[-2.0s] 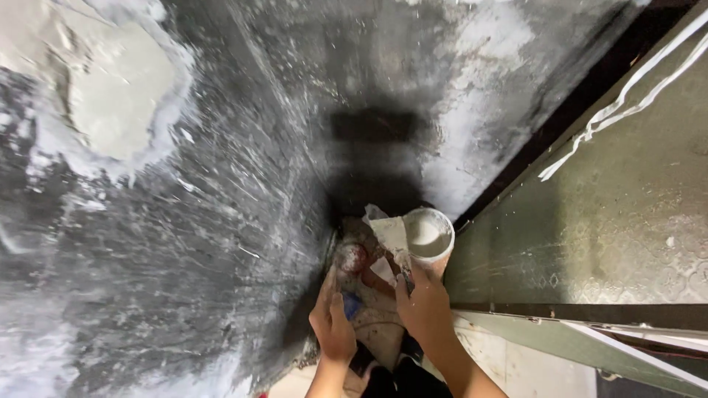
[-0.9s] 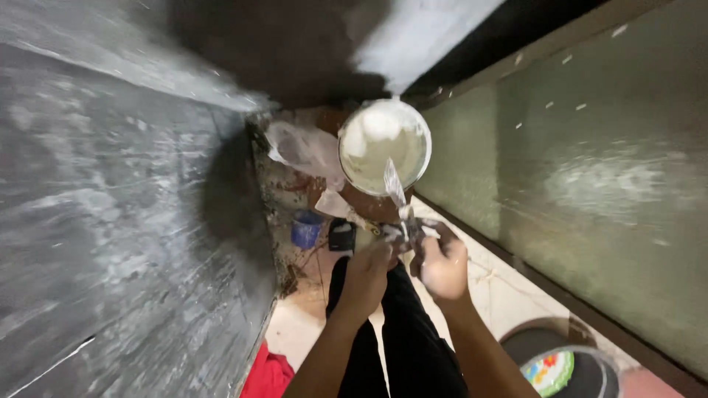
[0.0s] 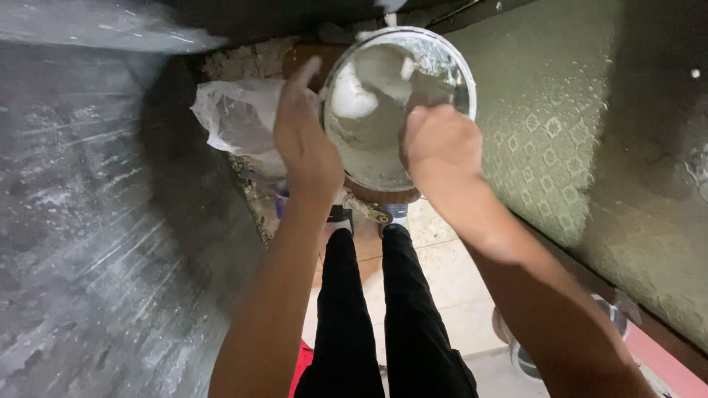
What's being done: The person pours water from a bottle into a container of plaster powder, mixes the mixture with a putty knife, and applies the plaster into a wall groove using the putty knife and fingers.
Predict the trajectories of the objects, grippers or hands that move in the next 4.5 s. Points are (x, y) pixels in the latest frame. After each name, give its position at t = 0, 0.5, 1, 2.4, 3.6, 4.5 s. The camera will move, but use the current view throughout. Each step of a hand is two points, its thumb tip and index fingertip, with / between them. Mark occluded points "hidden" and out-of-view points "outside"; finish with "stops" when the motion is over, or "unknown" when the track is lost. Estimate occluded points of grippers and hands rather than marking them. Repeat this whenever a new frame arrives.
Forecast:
plaster-coated putty knife with dark handle: (420, 88) (386, 83) (390, 121) (354, 127) (369, 136) (376, 110)
left hand: (299, 96)/(314, 63) (293, 99)/(324, 95) (294, 90)/(328, 89) (293, 96)/(326, 84) (326, 98)/(298, 83) (303, 88)/(332, 72)
right hand: (417, 113)/(427, 130) (403, 126)/(396, 128) (408, 160)/(418, 139) (371, 147)/(373, 158) (388, 144)/(386, 156) (390, 106)/(387, 108)

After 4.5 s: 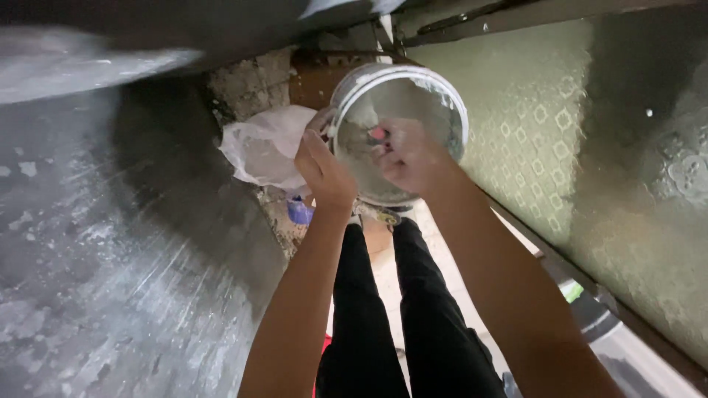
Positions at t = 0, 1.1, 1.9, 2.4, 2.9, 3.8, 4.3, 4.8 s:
plaster-coated putty knife with dark handle: (374, 130) (402, 100) (356, 144) (388, 141) (382, 135) (401, 151) (421, 186) (447, 234)
left hand: (308, 130)/(332, 109) (307, 131)/(333, 114) (308, 126)/(332, 108) (306, 131)/(332, 114) (308, 130)/(331, 110) (297, 142)/(329, 117) (300, 183)/(312, 152) (285, 281)/(291, 243)
right hand: (387, 125)/(384, 128) (411, 132)/(414, 100) (379, 153)/(377, 155) (405, 155)/(409, 150) (391, 152)/(401, 149) (420, 175)/(417, 156) (425, 208)/(424, 217) (457, 259)/(438, 259)

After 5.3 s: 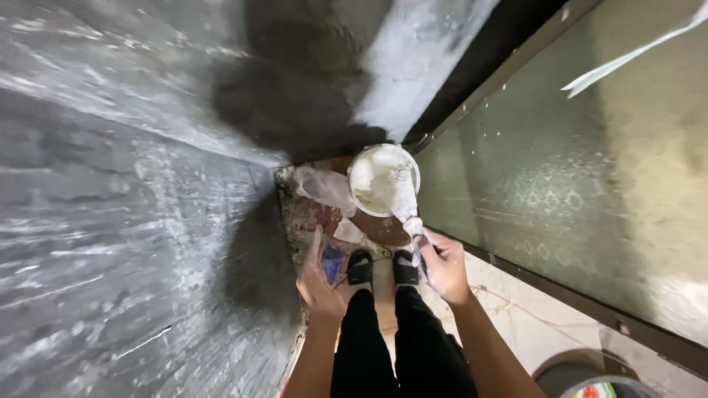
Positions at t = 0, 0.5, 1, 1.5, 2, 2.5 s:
plaster-coated putty knife with dark handle: (412, 223) (411, 252) (392, 314) outside outside outside
left hand: (349, 256)/(319, 226) (315, 313)/(318, 272) (282, 378)/(274, 327) outside outside outside
right hand: (420, 238)/(407, 231) (427, 275)/(416, 286) (419, 341)/(407, 352) outside outside outside

